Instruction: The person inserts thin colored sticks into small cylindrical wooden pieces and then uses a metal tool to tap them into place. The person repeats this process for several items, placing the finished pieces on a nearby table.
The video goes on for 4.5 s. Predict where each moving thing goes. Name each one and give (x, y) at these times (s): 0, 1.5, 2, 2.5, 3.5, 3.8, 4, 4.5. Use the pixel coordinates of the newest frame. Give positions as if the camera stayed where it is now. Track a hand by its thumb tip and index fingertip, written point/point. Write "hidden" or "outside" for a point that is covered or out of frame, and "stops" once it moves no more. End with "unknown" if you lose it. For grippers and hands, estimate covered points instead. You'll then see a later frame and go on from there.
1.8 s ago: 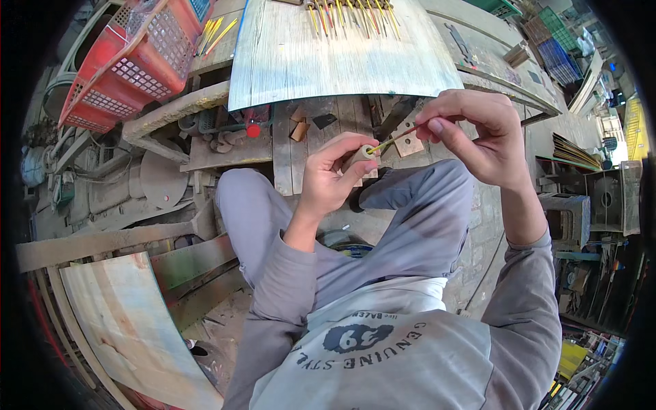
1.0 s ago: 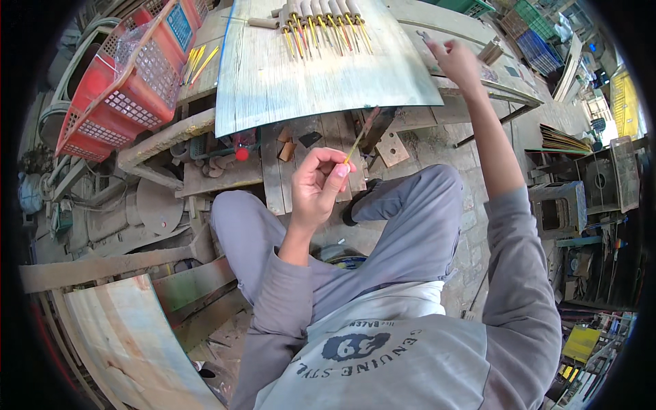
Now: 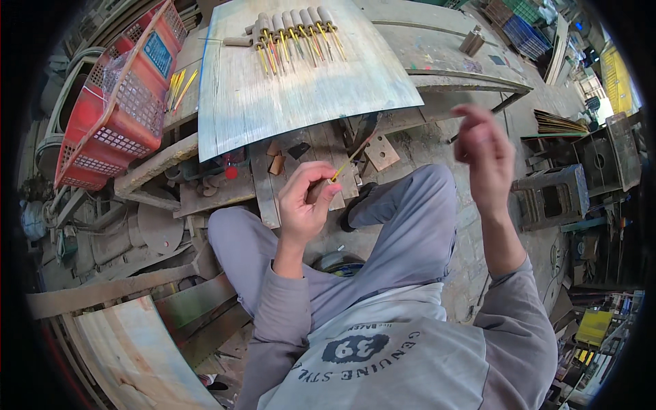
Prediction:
wooden cylinder with yellow-red stick: (328, 182) (325, 186) (273, 59) (268, 32) (270, 28) stops
flat notched metal tool: (472, 128) (409, 46) stops
left hand: (339, 183)/(329, 175) (339, 190)/(330, 172) (234, 186)/(261, 167) (267, 182)/(270, 185) (277, 190)/(274, 188) (272, 190)/(270, 189) (272, 189)/(273, 188) (288, 195)/(292, 185)
right hand: (471, 126)/(447, 117) (375, 89)/(367, 94) (349, 90)/(355, 96) (282, 37)/(292, 43) (283, 43)/(296, 43) (340, 14)/(357, 20) (459, 13)/(468, 13) (473, 43)/(483, 41)

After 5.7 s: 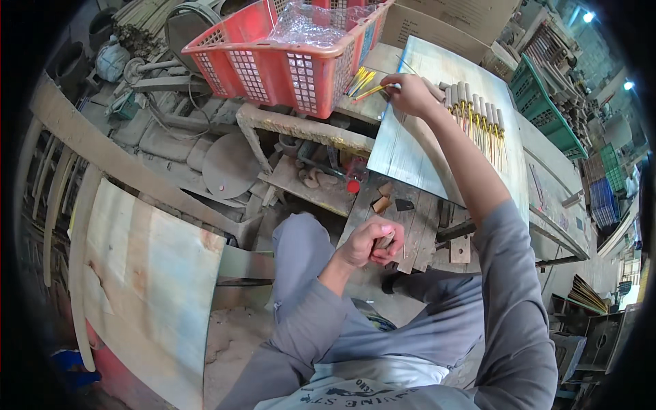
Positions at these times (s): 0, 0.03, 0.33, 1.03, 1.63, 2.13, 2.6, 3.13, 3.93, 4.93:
flat notched metal tool: (536, 184) (536, 184) (536, 184) (536, 184) (536, 184) (536, 184) (536, 184) (536, 184) (536, 184) (503, 280)
small wooden cylinder: (384, 242) (381, 243) (379, 244) (394, 210) (421, 241) (424, 246) (424, 249) (419, 245) (403, 240) (408, 233)
thin yellow stick: (370, 92) (370, 92) (361, 96) (470, 186) (475, 260) (477, 265) (470, 264) (466, 262) (444, 252) (456, 240)
left hand: (387, 229)/(387, 255) (386, 228)/(386, 254) (385, 231)/(385, 255) (403, 215)/(399, 198) (422, 245)/(422, 228) (424, 256)/(430, 234) (424, 259)/(429, 236) (430, 255)/(430, 240) (416, 245)/(416, 240) (418, 236)/(418, 231)
right hand: (387, 91)/(380, 86) (385, 90)/(377, 84) (381, 89)/(376, 88) (457, 188)/(452, 179) (446, 253)/(453, 246) (445, 260)/(453, 250) (444, 261)/(450, 250) (437, 258)/(445, 247) (508, 221)/(512, 201) (499, 271)/(506, 281)

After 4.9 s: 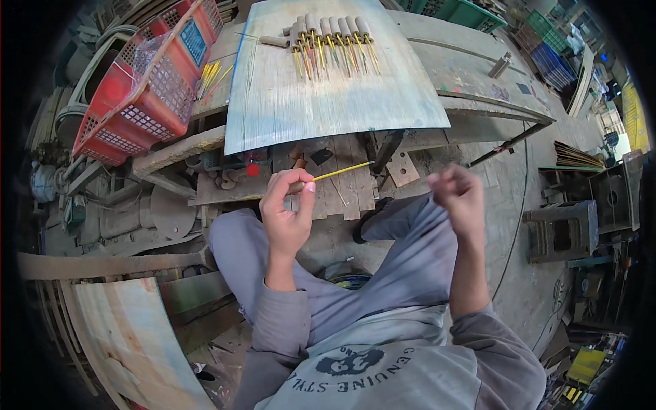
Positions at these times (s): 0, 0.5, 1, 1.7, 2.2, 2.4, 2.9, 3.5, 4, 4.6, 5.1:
flat notched metal tool: (449, 184) (402, 178) (436, 169) (501, 168) (508, 167) (490, 165) (515, 175) (471, 52) (443, 63) stops
small wooden cylinder: (296, 188) (306, 189) (306, 190) (300, 191) (301, 195) (296, 195) (296, 198) (296, 188) (303, 188) (298, 189) (307, 201)
thin yellow stick: (341, 171) (351, 176) (352, 178) (347, 175) (350, 180) (345, 179) (345, 183) (343, 170) (351, 176) (328, 182) (327, 198)
left hand: (310, 185)/(306, 181) (317, 188)/(315, 182) (317, 188)/(315, 183) (314, 187)/(311, 183) (316, 191)/(314, 187) (312, 191)/(309, 186) (311, 193)/(309, 188) (312, 184)/(309, 179) (322, 189)/(311, 170) (318, 190)/(308, 176) (326, 204)/(315, 186)
right hand: (431, 179)/(446, 186) (404, 162)/(412, 180) (422, 153)/(438, 182) (437, 145)/(451, 167) (460, 146)/(465, 168) (445, 150)/(459, 170) (439, 158)/(443, 163) (459, 60)/(470, 66) (406, 151)/(389, 117) (359, 184)/(371, 176) (360, 211)/(354, 200)

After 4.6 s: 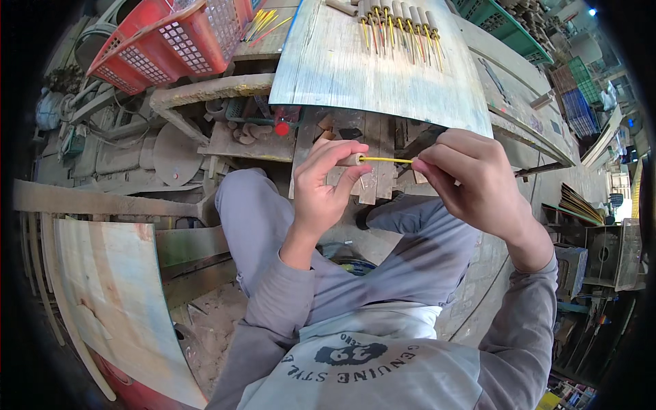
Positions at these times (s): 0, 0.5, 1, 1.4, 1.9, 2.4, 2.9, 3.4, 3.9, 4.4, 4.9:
small wooden cylinder: (350, 159) (361, 173) (354, 121) outside stops
thin yellow stick: (390, 160) (385, 175) (409, 139) (414, 18) (397, 27) (397, 27) (397, 27) (397, 27) (397, 27) (397, 27) hidden
small wooden cylinder: hidden hidden hidden hidden hidden hidden (538, 102) (540, 101) (549, 101) (360, 150) (266, 141)
left hand: (366, 166)/(360, 148) (376, 182)/(369, 161) (323, 161)/(297, 127) (314, 140)/(316, 124) (314, 139)/(320, 129) (305, 133)/(316, 127) (316, 133)/(324, 130) (300, 135)/(309, 132) (304, 132)/(315, 128) (350, 142)/(376, 149) (251, 130)/(272, 148)
right hand: (424, 170)/(438, 166) (414, 197)/(415, 185) (442, 159)/(435, 155) (411, 19)/(417, 28) (422, 11)/(426, 18) (563, 77)/(565, 79) (544, 103)/(539, 92) (549, 104)/(543, 93) (556, 100)/(556, 91) (382, 147)/(355, 137) (296, 7)/(290, 3)

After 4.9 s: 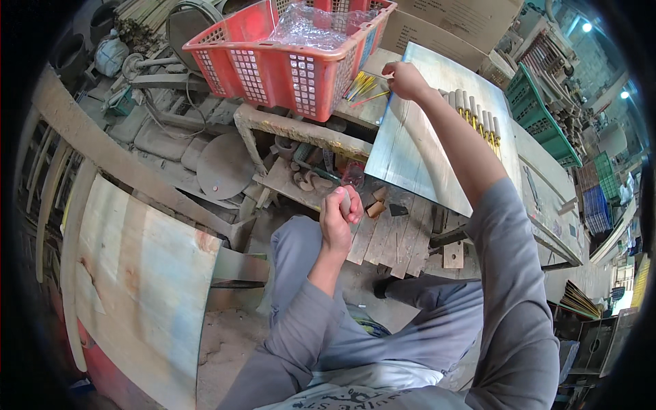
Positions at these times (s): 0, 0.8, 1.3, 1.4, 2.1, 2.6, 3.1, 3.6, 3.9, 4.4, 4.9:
small wooden cylinder: (348, 203) (351, 203) (417, 223) (428, 236) (424, 251) (409, 259) (413, 266) (416, 265) (423, 267) (420, 268) (419, 271)
thin yellow stick with dark tip: (365, 88) (383, 82) (484, 233) (488, 259) (473, 255) (446, 269) (454, 275) (453, 277) (456, 269) stops
left hand: (339, 189)/(350, 211) (345, 185)/(354, 206) (415, 227)/(416, 214) (426, 242)/(426, 224) (418, 248)/(429, 249) (407, 232)/(404, 265) (418, 243)/(409, 267) (421, 248)/(411, 263) (435, 288)/(427, 254) (431, 287)/(427, 259) (433, 282)/(426, 260)
right hand: (389, 80)/(385, 74) (420, 67)/(398, 64) (464, 230)/(460, 226) (465, 251)/(464, 243) (474, 258)/(474, 253) (447, 273)/(456, 266) (434, 276)/(446, 270) (434, 277)/(447, 270) (443, 273)/(450, 269) stops

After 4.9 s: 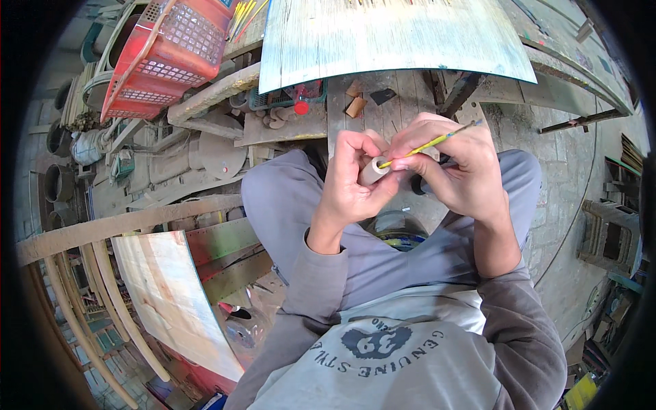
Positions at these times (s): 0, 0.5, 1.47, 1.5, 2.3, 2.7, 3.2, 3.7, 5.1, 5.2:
flat notched metal tool: (530, 17) (530, 17) (530, 17) (530, 17) (523, 3) (530, 131) (524, 158) (588, 160) (578, 211) (574, 213)
small wooden cylinder: (374, 170) (386, 161) (367, 172) (367, 171) (369, 157) (383, 166) (398, 176) hidden (416, 168) (413, 168)
thin yellow stick with dark tip: (429, 145) (441, 141) (429, 151) (427, 152) (409, 127) (415, 141) (444, 166) (451, 170) (469, 174) (464, 171)
left hand: (404, 178)/(379, 152) (400, 172)/(397, 152) (389, 166)/(382, 158) (385, 166)/(379, 159) (382, 153)/(382, 150) (386, 161)/(385, 155) (416, 174)/(413, 171) (418, 179)/(413, 174) (434, 177)/(426, 158) (435, 175)/(432, 160)
right hand: (401, 163)/(401, 157) (416, 158)/(417, 150) (409, 167)/(409, 157) (408, 168)/(407, 158) (531, 19)/(537, 23) (524, 126)/(535, 136) (521, 138)/(541, 169) (529, 148)/(549, 173) (510, 178)/(510, 173) (504, 179)/(511, 174)

